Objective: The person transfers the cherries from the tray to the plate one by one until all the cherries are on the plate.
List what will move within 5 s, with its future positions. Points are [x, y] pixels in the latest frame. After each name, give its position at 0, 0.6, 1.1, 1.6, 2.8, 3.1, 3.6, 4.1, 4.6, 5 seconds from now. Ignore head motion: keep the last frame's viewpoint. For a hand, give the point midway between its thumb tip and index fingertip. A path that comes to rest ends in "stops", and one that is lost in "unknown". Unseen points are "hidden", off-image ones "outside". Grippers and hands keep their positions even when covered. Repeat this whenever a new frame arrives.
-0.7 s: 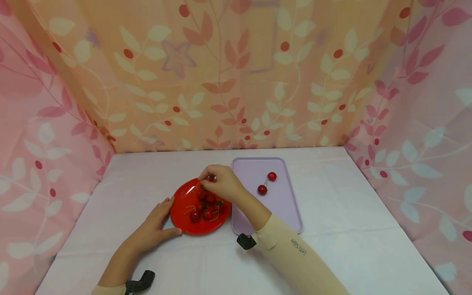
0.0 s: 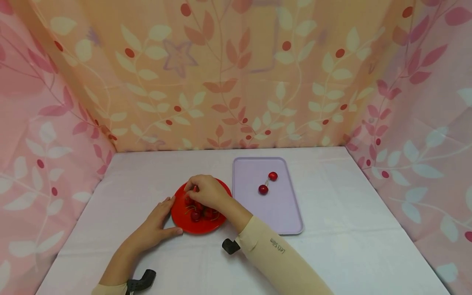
right hand: [185, 194] [193, 195] [215, 196] [244, 195] [275, 183] [275, 184] [271, 180] [271, 180] [267, 182] [267, 185]

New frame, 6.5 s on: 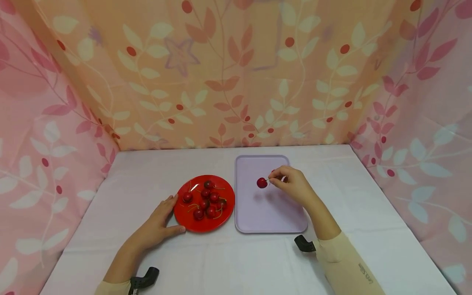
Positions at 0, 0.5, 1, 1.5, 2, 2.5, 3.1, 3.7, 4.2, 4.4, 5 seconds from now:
dark red cherry: [262, 183] [262, 188] [257, 190] [246, 191] [235, 191] [222, 189] [213, 188] stops
right hand: [269, 181] [269, 186] [264, 188] [252, 188] [242, 188] [227, 186] [217, 184] [216, 186] [218, 184] [222, 185] [246, 192]

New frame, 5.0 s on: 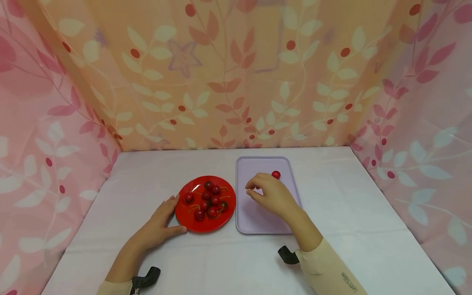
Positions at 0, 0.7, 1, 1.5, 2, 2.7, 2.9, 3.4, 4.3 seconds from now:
bright red cherry: [276, 175] [276, 175] [276, 175] [276, 175] [275, 177] [273, 177] [272, 178] [270, 178] [254, 182]
right hand: [247, 192] [263, 185] [268, 182] [267, 176] [267, 181] [278, 182] [278, 182] [277, 181] [261, 183]

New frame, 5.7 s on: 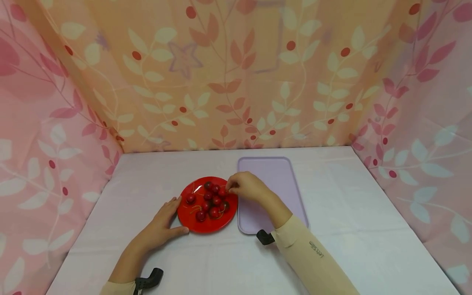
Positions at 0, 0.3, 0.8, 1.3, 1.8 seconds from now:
right hand: [228, 192] [226, 193] [222, 194] [228, 194] [237, 196]

